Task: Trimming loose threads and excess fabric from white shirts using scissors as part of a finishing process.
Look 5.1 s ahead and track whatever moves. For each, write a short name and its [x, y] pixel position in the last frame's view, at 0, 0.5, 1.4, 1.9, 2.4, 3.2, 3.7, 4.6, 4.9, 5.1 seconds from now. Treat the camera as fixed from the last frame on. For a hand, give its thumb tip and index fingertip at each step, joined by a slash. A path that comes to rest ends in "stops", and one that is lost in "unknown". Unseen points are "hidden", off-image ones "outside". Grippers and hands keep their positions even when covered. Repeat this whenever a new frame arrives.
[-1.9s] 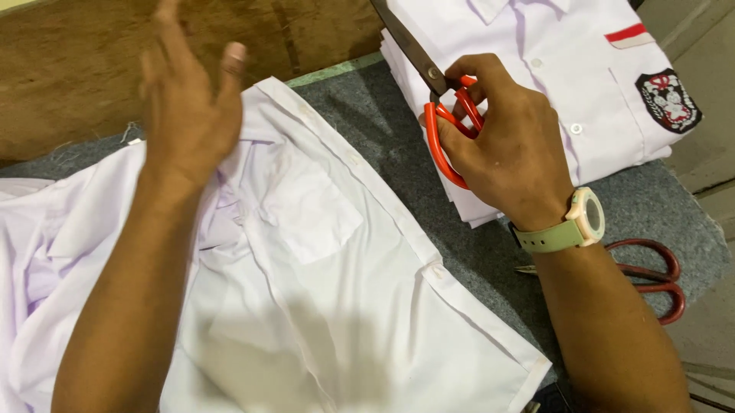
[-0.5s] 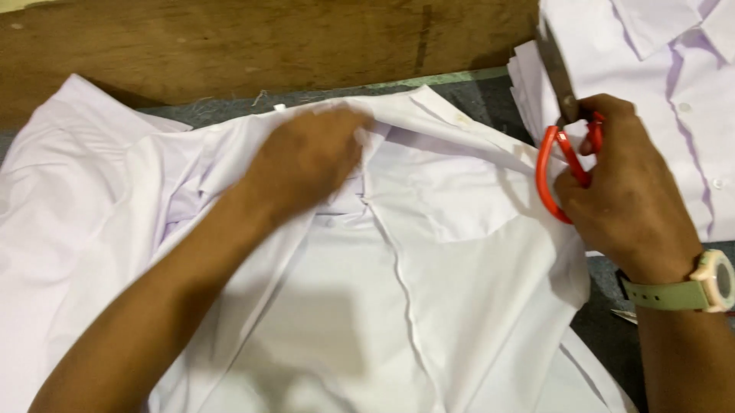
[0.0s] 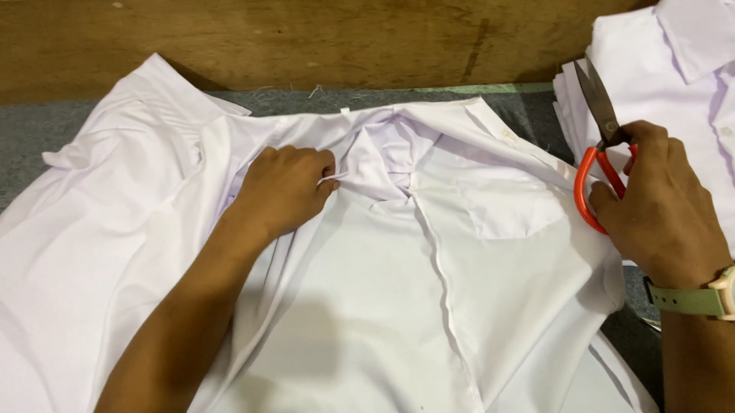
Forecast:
orange-handled scissors: [609, 143] [624, 136] [466, 191] [469, 190] [487, 178] [604, 180] [633, 192] [704, 146] [630, 109] [614, 115]
unbuttoned white shirt: [396, 264] [401, 264] [389, 266] [389, 266] [388, 266] [408, 269] [414, 267] [410, 250] [436, 246] [437, 235]
left hand: [335, 183]/[321, 181] [377, 181]/[390, 165] [371, 174]/[386, 177] [359, 178]/[355, 142] [361, 172]/[374, 161] [439, 131]/[426, 118] [477, 119]/[483, 119] [430, 138]/[427, 145] [448, 113]/[439, 110] [445, 48]/[427, 1]
right hand: [600, 190]/[624, 133] [592, 182]/[635, 127] [457, 231]/[470, 180] [456, 231]/[470, 181] [471, 218]/[497, 163] [567, 193]/[639, 160] [575, 206]/[662, 184] [633, 175]/[726, 133] [607, 148]/[645, 100] [590, 158]/[624, 109]

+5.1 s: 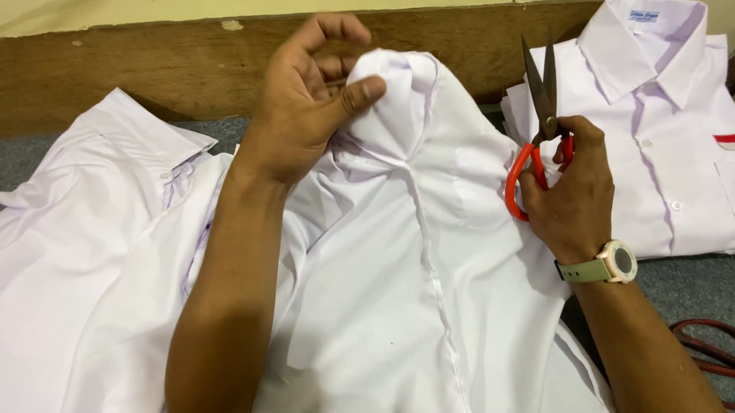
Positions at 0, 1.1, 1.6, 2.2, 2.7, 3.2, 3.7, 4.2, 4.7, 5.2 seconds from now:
orange-handled scissors: [547, 133] [552, 163] [544, 160] [550, 178] [466, 236] [477, 235] [443, 251] [442, 235] [426, 241] [426, 236]
unbuttoned white shirt: [396, 252] [376, 280] [384, 276] [375, 277] [348, 293] [340, 283] [344, 279] [346, 276] [348, 276] [344, 271]
left hand: [384, 86]/[366, 46] [431, 178]/[441, 164] [463, 195]/[460, 173] [408, 185]/[417, 154] [343, 223]/[343, 209] [312, 223]/[320, 221] [309, 223]/[314, 220] [328, 234]/[327, 212] [315, 222]/[318, 218] [307, 220]/[312, 219]
right hand: [532, 172]/[553, 128] [488, 196]/[540, 159] [493, 180]/[535, 151] [513, 214]/[546, 170] [446, 265]/[475, 214] [458, 261]/[476, 215] [455, 262]/[443, 233] [463, 230]/[441, 220] [449, 234]/[426, 229] [443, 232]/[426, 222]

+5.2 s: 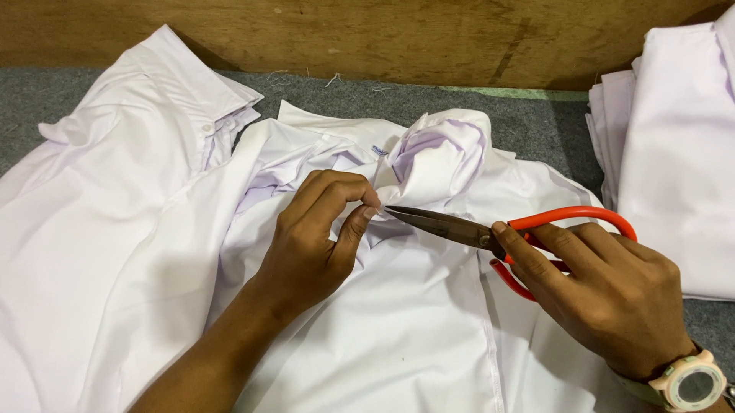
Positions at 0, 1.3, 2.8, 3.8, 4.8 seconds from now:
orange-handled scissors: [496, 241] [543, 234] [463, 276] [490, 249] [499, 238]
unbuttoned white shirt: [402, 270] [405, 281] [418, 285] [403, 278] [406, 279]
left hand: [367, 205]/[371, 204] [357, 229]/[348, 180] [370, 214]/[380, 199] [381, 229]/[385, 206] [376, 217]/[377, 208]
right hand: [518, 240]/[500, 226] [544, 236]/[555, 214] [490, 273]/[466, 269] [497, 256]/[497, 234] [509, 240]/[505, 224]

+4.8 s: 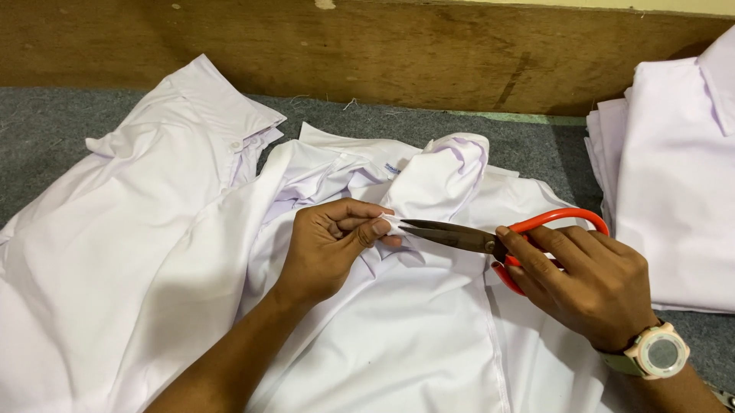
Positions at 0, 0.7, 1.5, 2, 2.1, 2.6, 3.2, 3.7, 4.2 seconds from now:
orange-handled scissors: [500, 245] [499, 245] [496, 249] [499, 247] [498, 247] [485, 250] [480, 257] [477, 261] [471, 265]
left hand: [387, 224]/[388, 217] [394, 233]/[395, 215] [398, 237]/[398, 216] [373, 216]/[384, 211] [372, 214]/[380, 211] [367, 207]/[376, 204] [371, 211]/[378, 208] [376, 219]/[386, 215] [380, 222]/[388, 221]
right hand: [509, 248]/[504, 232] [508, 247]/[502, 232] [509, 253]/[501, 238] [510, 253]/[505, 234] [509, 254]/[504, 235] [497, 259]/[494, 238] [495, 273]/[488, 244] [496, 280]/[486, 250] [486, 290]/[478, 249]

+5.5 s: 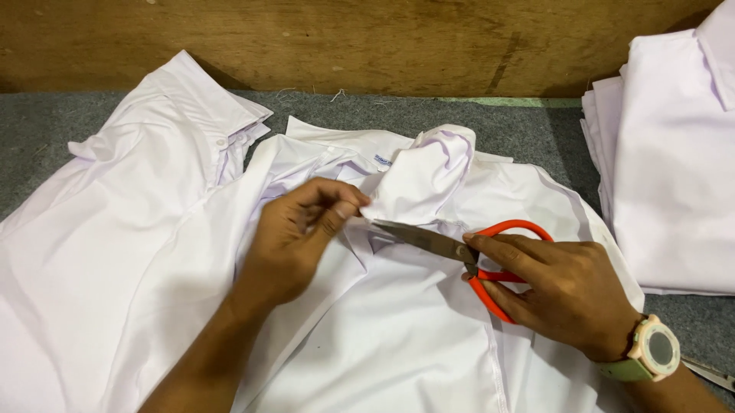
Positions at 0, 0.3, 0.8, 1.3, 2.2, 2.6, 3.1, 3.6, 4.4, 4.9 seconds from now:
orange-handled scissors: [469, 255] [493, 229] [504, 221] [510, 221] [474, 251] [473, 251] [466, 262] [474, 252] stops
left hand: [348, 206]/[355, 206] [351, 272]/[370, 279] [378, 381]/[382, 369] [367, 271]/[386, 204] [361, 223]/[369, 230] [363, 227]/[371, 231] [363, 229]/[371, 236] [365, 232]/[368, 222] [364, 230]/[370, 241] [364, 231]/[378, 229]
right hand: [484, 277]/[474, 237] [505, 250]/[501, 212] [506, 242]/[513, 203] [512, 241]/[520, 207] [490, 259]/[477, 235] [486, 259]/[477, 236] [480, 273]/[465, 244] [489, 262]/[477, 237] [491, 253]/[481, 235] [490, 256]/[479, 236]

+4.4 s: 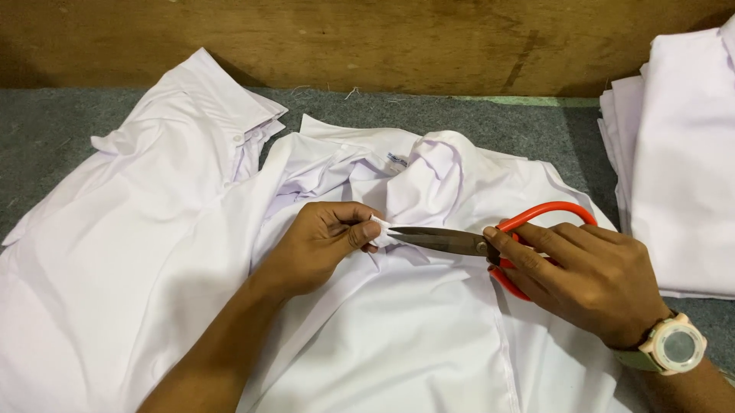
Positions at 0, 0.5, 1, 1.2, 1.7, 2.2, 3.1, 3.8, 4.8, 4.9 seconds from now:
orange-handled scissors: [490, 247] [490, 248] [489, 248] [488, 248] [487, 249] [500, 249] [548, 220] [498, 258] [484, 261] [483, 261]
left hand: [378, 226]/[383, 237] [378, 227]/[391, 225] [376, 227]/[390, 227] [374, 227]/[387, 226] [374, 225]/[386, 225] [372, 219]/[384, 222] [389, 239]/[389, 228] [385, 237]/[392, 228] [387, 245]/[396, 236] [388, 247]/[398, 236]
right hand: [505, 251]/[495, 233] [503, 254]/[493, 235] [500, 251]/[495, 235] [503, 248]/[494, 236] [498, 250]/[491, 235] [508, 254]/[506, 230] [533, 233]/[560, 202] [506, 263]/[502, 244] [489, 271]/[489, 242] [489, 272]/[488, 242]

